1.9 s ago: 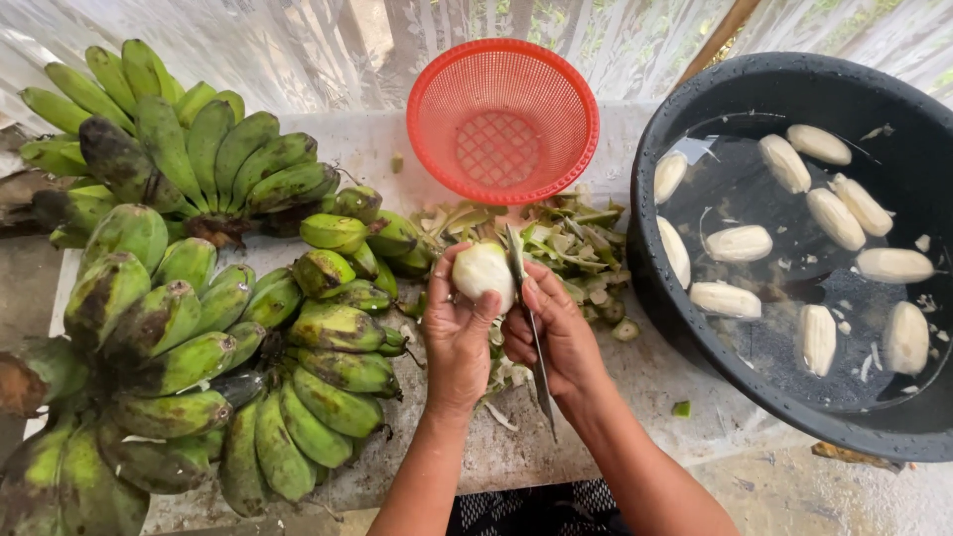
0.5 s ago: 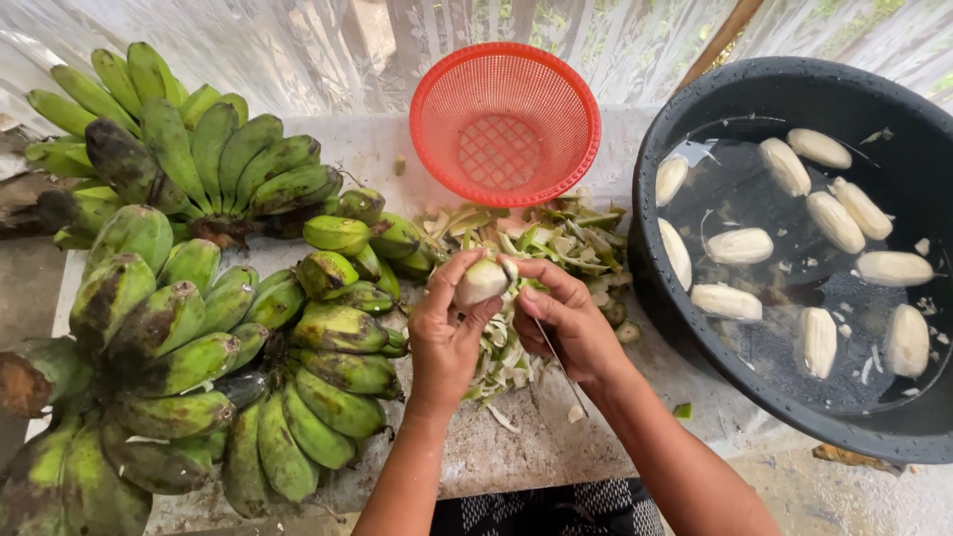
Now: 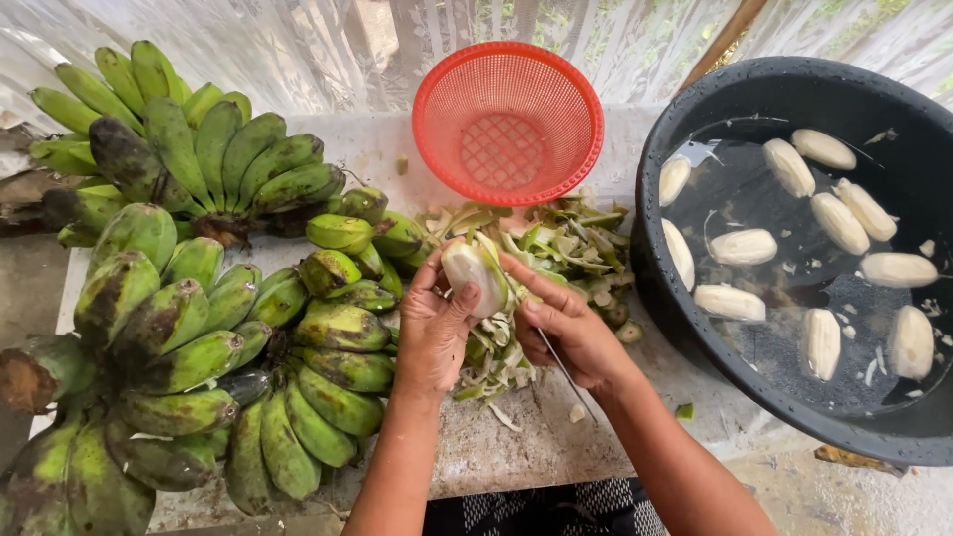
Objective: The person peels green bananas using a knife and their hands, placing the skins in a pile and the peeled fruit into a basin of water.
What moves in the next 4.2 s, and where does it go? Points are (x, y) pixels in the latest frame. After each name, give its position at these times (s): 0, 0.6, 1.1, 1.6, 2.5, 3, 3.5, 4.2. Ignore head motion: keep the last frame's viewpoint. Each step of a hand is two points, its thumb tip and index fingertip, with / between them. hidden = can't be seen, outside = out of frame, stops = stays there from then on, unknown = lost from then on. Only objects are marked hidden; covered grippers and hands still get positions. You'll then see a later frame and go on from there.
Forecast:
kitchen knife: (554, 354) (532, 339) (537, 371) (530, 339) (531, 359) (563, 351) (510, 305) (562, 349)
left hand: (473, 291)/(460, 247) (499, 302)/(476, 252) (451, 273)/(450, 243) (458, 281)/(461, 242) (492, 290)/(471, 244) (467, 287)/(457, 234) (505, 313)/(475, 240) (514, 313)/(484, 249)
right hand: (529, 304)/(503, 263) (530, 295)/(511, 290) (502, 330)/(498, 265) (529, 307)/(512, 278) (516, 312)/(503, 275) (530, 283)/(505, 249) (505, 330)/(502, 248) (528, 298)/(502, 262)

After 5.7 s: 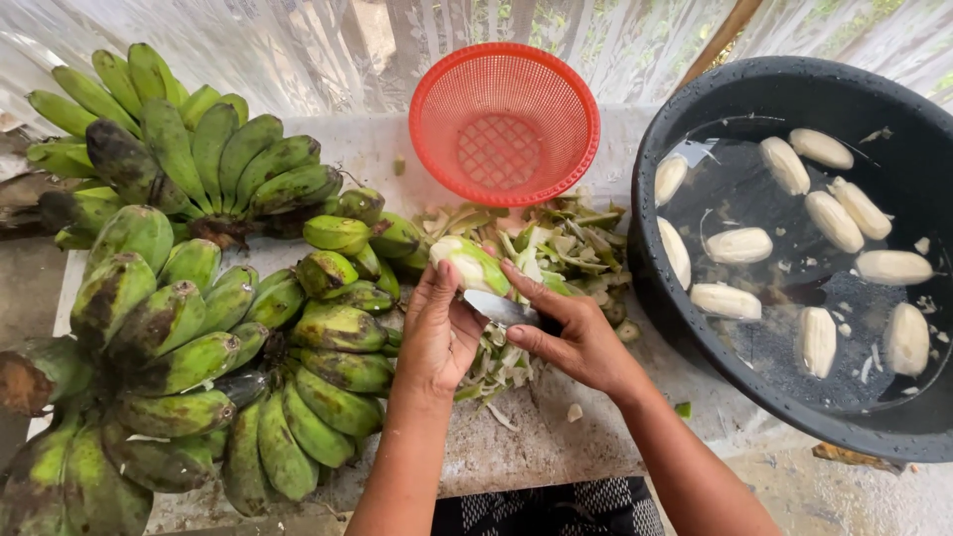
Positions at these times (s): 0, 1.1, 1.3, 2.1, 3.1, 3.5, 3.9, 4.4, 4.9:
partly peeled green banana: (469, 268) (478, 280) (475, 282) (476, 290) (504, 300) (479, 277) (461, 274) (473, 272) (479, 278)
kitchen knife: (514, 313) (509, 314) (509, 313) (529, 344) (557, 323) (566, 312) (564, 266) (518, 318) (564, 330)
left hand: (441, 266)/(459, 244) (465, 302)/(463, 243) (470, 307)/(464, 250) (474, 312)/(462, 257) (512, 327)/(497, 271) (459, 288)/(466, 252) (431, 272)/(445, 234) (450, 277)/(458, 238) (459, 288)/(464, 244)
right hand: (507, 338)/(505, 267) (511, 341)/(525, 239) (511, 332)/(507, 271) (528, 311)/(509, 283) (545, 284)/(530, 278) (569, 271)/(561, 281) (555, 276)/(560, 232) (510, 341)/(507, 272) (552, 291)/(544, 251)

